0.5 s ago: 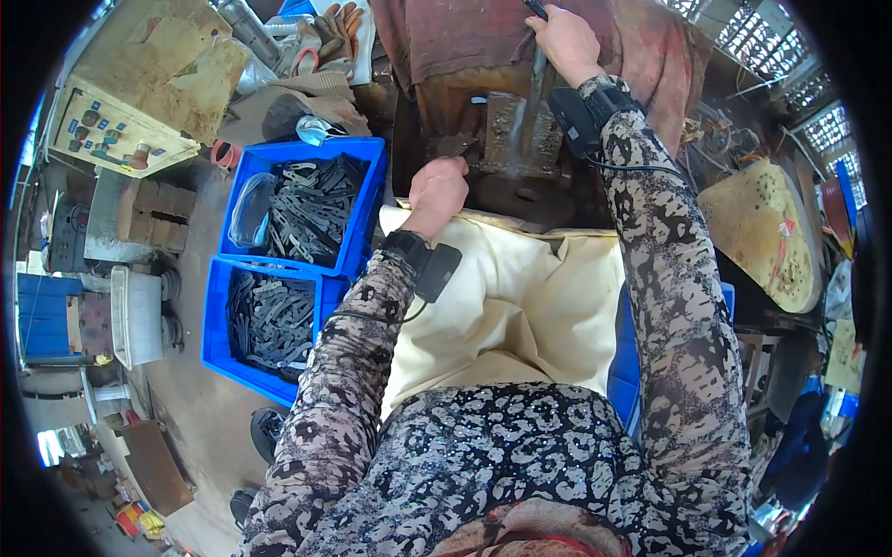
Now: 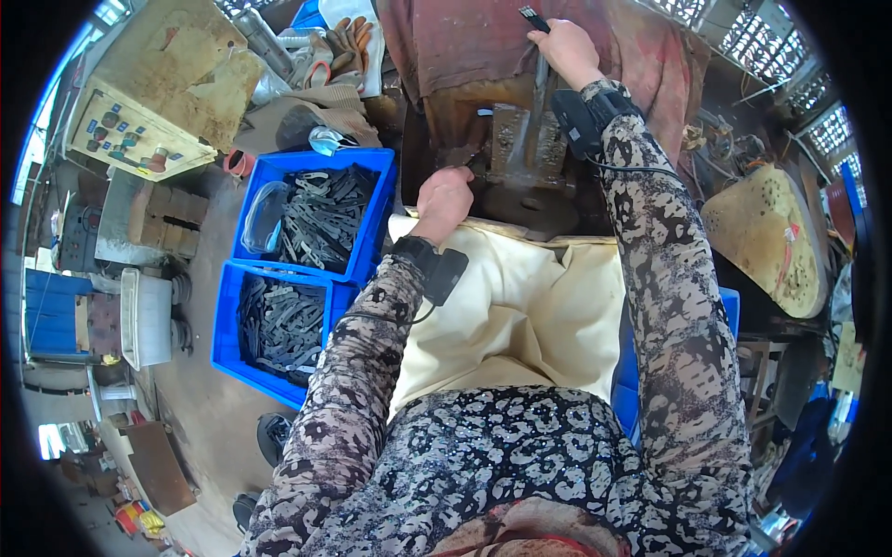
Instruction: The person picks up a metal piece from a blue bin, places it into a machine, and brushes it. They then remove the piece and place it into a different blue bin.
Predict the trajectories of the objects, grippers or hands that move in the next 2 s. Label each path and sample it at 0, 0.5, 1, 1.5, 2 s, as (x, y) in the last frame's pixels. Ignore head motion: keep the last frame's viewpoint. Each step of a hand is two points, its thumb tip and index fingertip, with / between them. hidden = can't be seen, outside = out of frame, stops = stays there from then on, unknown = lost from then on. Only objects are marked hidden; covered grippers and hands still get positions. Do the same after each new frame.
hinged metal fixture with lever handle: (535, 106) (532, 183) (537, 235) (537, 251) (537, 251)
bunch of dark metal strips: (537, 21) (545, 199) (517, 291) (567, 211) (562, 204)
single dark metal strip: hidden (467, 126) (480, 155) (493, 145) (522, 190)
left hand: (460, 186)/(468, 178) (457, 150)/(469, 139) (468, 177)/(469, 181) (482, 178)/(478, 185) (529, 222)/(516, 222)
right hand: (530, 31)/(546, 32) (538, 207)/(546, 190) (529, 302)/(526, 284) (559, 215)/(554, 205) (554, 195)/(548, 187)

